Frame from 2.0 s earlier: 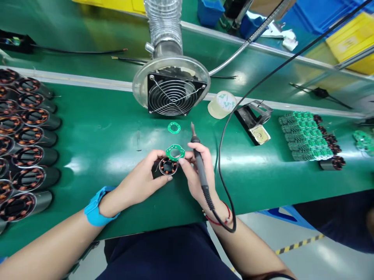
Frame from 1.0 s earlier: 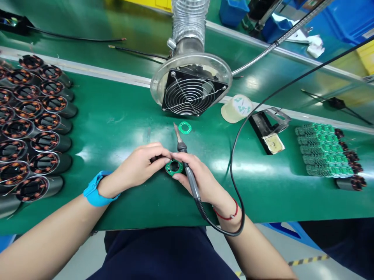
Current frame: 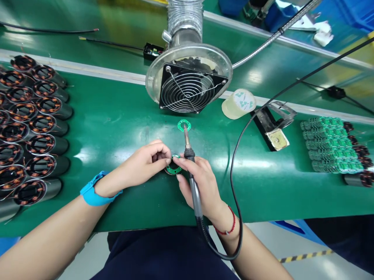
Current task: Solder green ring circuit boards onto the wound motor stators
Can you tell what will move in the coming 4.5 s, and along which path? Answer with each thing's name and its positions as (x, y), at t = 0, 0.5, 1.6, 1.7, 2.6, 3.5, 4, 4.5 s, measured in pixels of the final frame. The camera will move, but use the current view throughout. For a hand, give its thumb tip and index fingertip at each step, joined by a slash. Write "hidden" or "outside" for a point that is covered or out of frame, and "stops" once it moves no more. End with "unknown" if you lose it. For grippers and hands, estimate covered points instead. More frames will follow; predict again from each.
soldering iron: (193, 177) (214, 186) (211, 177) (200, 173) (219, 191) (216, 186) (187, 169) (186, 179)
left hand: (170, 159)/(168, 162) (167, 154)/(166, 157) (166, 153)/(166, 156) (167, 153)/(167, 156) (168, 155)/(166, 160) (167, 156)/(166, 159) (161, 168)/(165, 163) (169, 159)/(166, 162)
right hand: (181, 173)/(174, 159) (199, 182)/(196, 162) (197, 169)/(196, 152) (186, 169)/(182, 152) (206, 188)/(202, 169) (204, 186)/(207, 164) (174, 170)/(168, 151) (174, 171)/(166, 159)

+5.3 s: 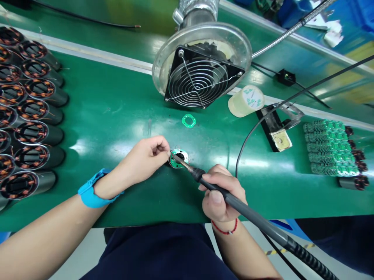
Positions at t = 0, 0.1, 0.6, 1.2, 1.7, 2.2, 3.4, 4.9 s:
soldering iron: (229, 198) (228, 195) (194, 164) (195, 161) (197, 176) (231, 188) (208, 171) (219, 171)
green ring circuit board: (178, 159) (179, 159) (179, 156) (180, 156) (178, 156) (178, 156) (180, 163) (176, 170)
left hand: (169, 153)/(167, 157) (169, 153)/(167, 157) (167, 162)/(169, 157) (165, 151)/(165, 157) (175, 152)/(171, 156) (168, 151)/(167, 156) (186, 164)/(195, 159) (167, 167)/(179, 141)
right hand: (212, 191)/(201, 177) (211, 189)/(204, 172) (178, 164)/(178, 145) (175, 162)/(182, 143) (182, 167)/(177, 154) (217, 185)/(205, 171) (178, 176)/(191, 151) (189, 170)/(198, 147)

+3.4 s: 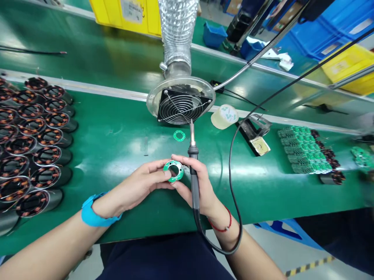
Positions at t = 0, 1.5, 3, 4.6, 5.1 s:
soldering iron: (194, 174) (202, 174) (192, 186) hidden hidden
wound motor stator: (174, 171) (169, 167) (170, 182) (116, 76) (87, 73)
green ring circuit board: (173, 171) (169, 176) (169, 181) (121, 74) (83, 66)
left hand: (177, 171)/(184, 167) (162, 175)/(170, 153) (172, 174)/(176, 170) (123, 73)/(119, 74) (56, 38)/(70, 55)
right hand: (172, 182)/(179, 159) (179, 175)/(185, 156) (168, 195)/(176, 167) unknown

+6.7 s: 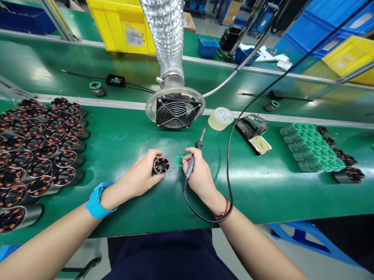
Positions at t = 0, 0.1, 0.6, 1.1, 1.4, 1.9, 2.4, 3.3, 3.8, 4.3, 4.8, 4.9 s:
soldering iron: (193, 159) (199, 163) (221, 181) (219, 186) (222, 187) (203, 177) (195, 163) (184, 170) (180, 175) (181, 181) (202, 176) (202, 177)
wound motor stator: (160, 166) (164, 168) (166, 168) (165, 169) (166, 170) (165, 169) (168, 171) stops
green ring circuit board: (180, 161) (181, 161) (181, 161) (181, 161) (181, 161) (181, 161) (172, 164) (172, 172) stops
left hand: (162, 173)/(165, 159) (164, 174)/(169, 162) (172, 171)/(173, 160) (173, 171)/(175, 160) (173, 171)/(175, 160) (174, 172)/(173, 161) (165, 175)/(172, 164) (165, 163)/(166, 165) (164, 165)/(164, 167) (162, 165)/(161, 168) stops
right hand: (185, 160)/(183, 150) (190, 162)/(186, 152) (207, 175)/(204, 174) (204, 178)/(201, 179) (208, 179)/(205, 175) (191, 173)/(190, 162) (178, 162)/(182, 151) (176, 169)/(172, 154) (171, 177)/(162, 161) (175, 173)/(163, 164) (193, 176)/(186, 170) (192, 177)/(185, 171)

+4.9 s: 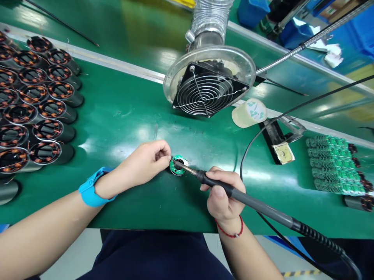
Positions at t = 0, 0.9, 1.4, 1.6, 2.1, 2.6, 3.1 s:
soldering iron: (230, 191) (191, 177) (196, 170) (194, 171) (205, 184) (231, 198) (196, 171)
right hand: (215, 186)/(205, 175) (182, 174)/(174, 157) (178, 170)/(178, 149) (176, 170)/(180, 148) (190, 175)/(187, 160) (215, 191)/(203, 178) (179, 169)/(181, 151)

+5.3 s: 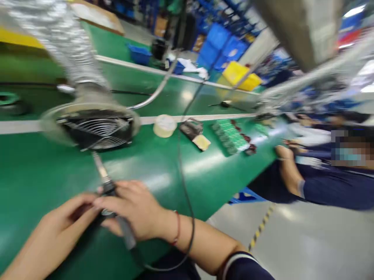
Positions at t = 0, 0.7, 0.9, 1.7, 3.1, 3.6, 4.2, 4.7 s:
soldering iron: (117, 208) (140, 213) (139, 214) (124, 200) (129, 210) (132, 202) (113, 208) (128, 199)
wound motor stator: (105, 208) (106, 204) (106, 204) (104, 204) (99, 201) (88, 203) (89, 212) (93, 201)
green ring circuit board: (107, 210) (107, 202) (107, 201) (106, 202) (103, 208) (93, 214) (89, 210) (98, 206)
right hand: (96, 225)/(92, 204) (128, 217)/(117, 211) (126, 217)/(116, 213) (111, 213)/(99, 189) (119, 203)/(103, 205) (100, 213)/(107, 186) (91, 222)/(88, 196) (111, 199)/(106, 189)

